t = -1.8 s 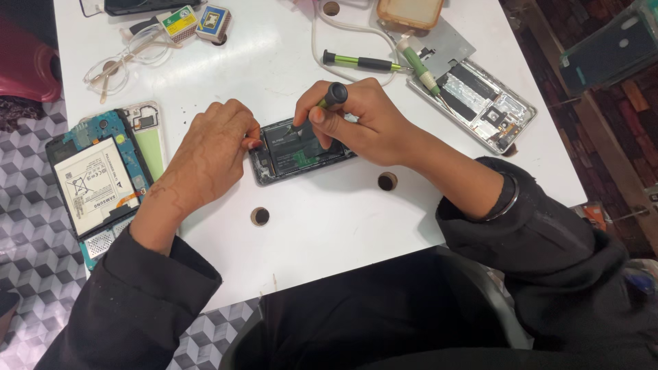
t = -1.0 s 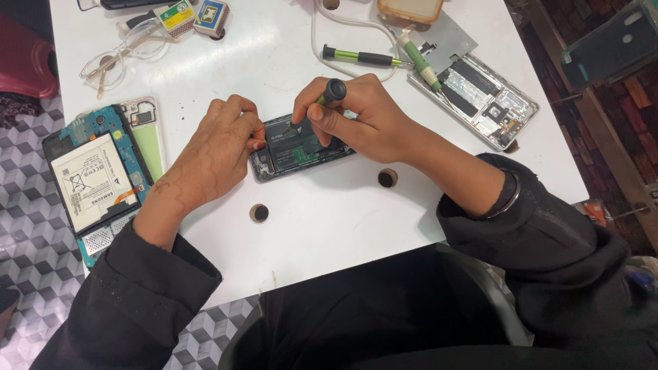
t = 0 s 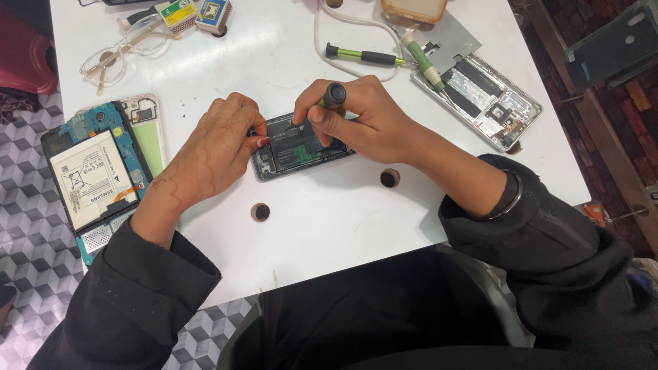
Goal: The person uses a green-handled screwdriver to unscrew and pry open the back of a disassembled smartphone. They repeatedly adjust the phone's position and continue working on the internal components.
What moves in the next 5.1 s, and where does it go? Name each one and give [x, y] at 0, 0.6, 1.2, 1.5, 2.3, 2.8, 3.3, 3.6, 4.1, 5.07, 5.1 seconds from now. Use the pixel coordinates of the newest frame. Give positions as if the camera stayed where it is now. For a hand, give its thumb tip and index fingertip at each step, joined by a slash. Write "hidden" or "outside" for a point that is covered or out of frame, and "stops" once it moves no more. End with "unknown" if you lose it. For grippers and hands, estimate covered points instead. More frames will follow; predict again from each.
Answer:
green and black precision screwdriver: [325, 101] [319, 105] [310, 114] [309, 115] [308, 116] [309, 114] [309, 111] [295, 110] [243, 98] [234, 124] [233, 123]
left hand: [264, 144]/[261, 133] [265, 143]/[259, 133] [257, 141]/[257, 130] [255, 142]/[258, 130] [255, 141]/[257, 131] [257, 142]/[258, 131] [256, 141]/[262, 133] [261, 136]/[272, 126] [253, 141]/[250, 127] [248, 142]/[219, 136] [246, 141]/[218, 136]
right hand: [310, 113]/[300, 124] [304, 116]/[292, 125] [296, 126]/[284, 136] [295, 129]/[285, 138] [295, 128]/[285, 138] [295, 127]/[286, 137] [290, 122]/[289, 134] [279, 124]/[279, 131] [262, 98]/[226, 40] [258, 122]/[226, 93] [257, 124]/[226, 93]

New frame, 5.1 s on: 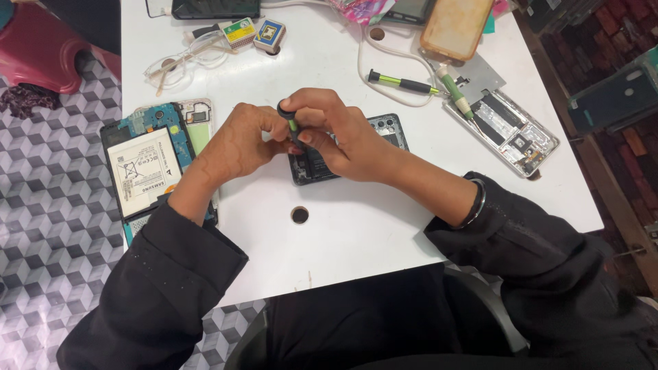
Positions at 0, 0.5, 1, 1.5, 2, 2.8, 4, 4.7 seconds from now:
green and black precision screwdriver: [293, 128] [298, 125] [299, 121] [301, 118] [297, 122] [295, 129] [312, 111] [294, 132]
left hand: [289, 147]/[267, 140] [288, 152]/[289, 137] [290, 153]/[287, 139] [290, 153]/[286, 140] [284, 151]/[285, 142] [281, 148]/[287, 141] stops
right hand: [309, 132]/[296, 102] [291, 148]/[294, 100] [313, 129]/[293, 92] [309, 126]/[298, 89] [291, 144]/[290, 99] [295, 141]/[288, 108] [313, 112]/[329, 93] [295, 156]/[300, 124]

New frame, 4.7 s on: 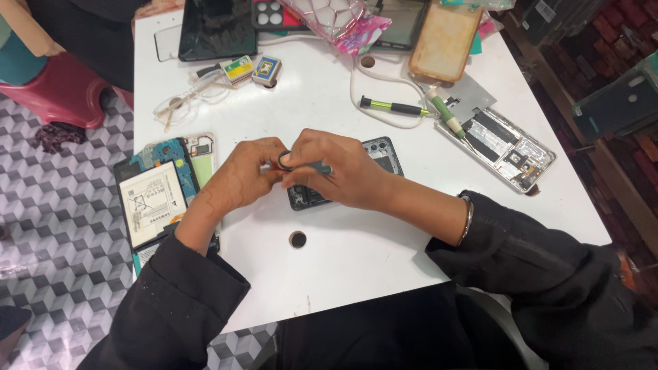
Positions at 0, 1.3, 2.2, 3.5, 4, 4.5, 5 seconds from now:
green and black precision screwdriver: [287, 164] [284, 170] [287, 167] [284, 174] [279, 176] [283, 172] [292, 161]
right hand: [290, 186]/[291, 158] [291, 195]/[276, 162] [289, 189]/[286, 155] [299, 183]/[283, 165] [297, 180]/[280, 172] [290, 195]/[285, 165] [294, 182]/[292, 146]

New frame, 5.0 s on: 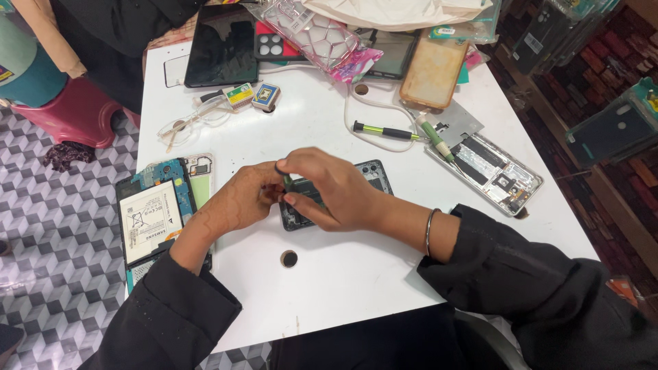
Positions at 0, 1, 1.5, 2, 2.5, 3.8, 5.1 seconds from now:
green and black precision screwdriver: [287, 180] [282, 186] [283, 183] [290, 177] [287, 184] [289, 162] [277, 167]
left hand: [272, 199]/[285, 187] [274, 195]/[275, 187] [273, 196]/[282, 185] [275, 195]/[276, 193] [274, 194]/[289, 186] [217, 153]/[221, 145] [225, 161]/[228, 164]
right hand: [289, 200]/[286, 166] [281, 201]/[272, 174] [281, 200]/[278, 168] [278, 196]/[290, 158] [278, 206]/[288, 168] [288, 192]/[287, 138] [288, 198]/[272, 140]

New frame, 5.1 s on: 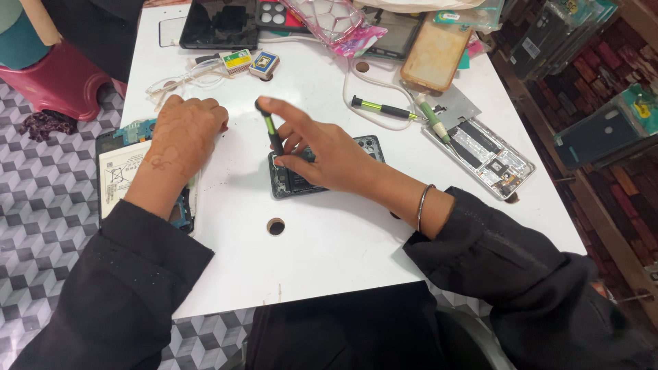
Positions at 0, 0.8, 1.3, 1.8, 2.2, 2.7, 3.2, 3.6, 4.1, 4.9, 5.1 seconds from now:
green and black precision screwdriver: [271, 129] [273, 137] [268, 142] [269, 138] [263, 150] [278, 127] [303, 173] [304, 150] [312, 121] [330, 95] [345, 90]
left hand: [216, 125]/[219, 128] [208, 132]/[216, 124] [221, 117]/[230, 105] [247, 115]/[244, 109] [272, 133]/[269, 130] [282, 140]/[278, 129] [276, 160]/[275, 154] [273, 149]/[277, 149] [263, 128]/[280, 131] [209, 99]/[247, 117] [205, 100]/[245, 117]
right hand: [280, 165]/[268, 97] [278, 164]/[267, 116] [273, 168]/[262, 123] [270, 165]/[266, 111] [269, 165]/[258, 137] [288, 139]/[279, 108] [297, 159]/[266, 149] [302, 151]/[271, 139] [287, 123]/[280, 115] [312, 110]/[314, 105] [327, 108]/[329, 103]

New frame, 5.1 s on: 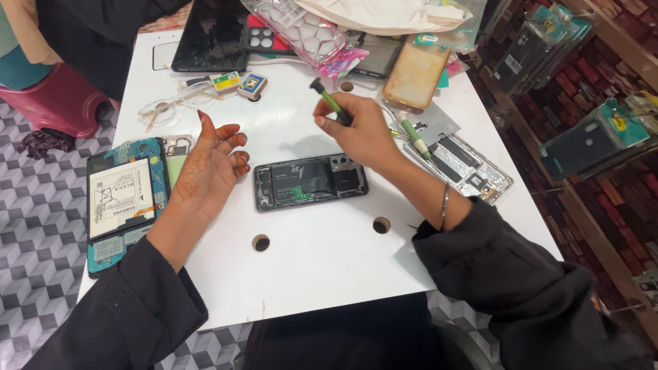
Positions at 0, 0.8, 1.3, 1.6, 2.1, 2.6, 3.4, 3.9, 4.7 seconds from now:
green and black precision screwdriver: [334, 106] [363, 124] [363, 128] [364, 144] [351, 135] [340, 142] [335, 155] [335, 157] [348, 100]
left hand: [200, 114]/[238, 131] [196, 111]/[241, 132] [194, 111]/[243, 135] [190, 111]/[243, 133] [184, 110]/[241, 137] stops
right hand: [317, 123]/[319, 117] [356, 153]/[358, 141] [359, 162]/[356, 147] [368, 171]/[362, 159] [347, 158]/[347, 147] [339, 158]/[335, 146] [338, 162]/[331, 152] [341, 162]/[333, 154] [336, 105]/[334, 107]

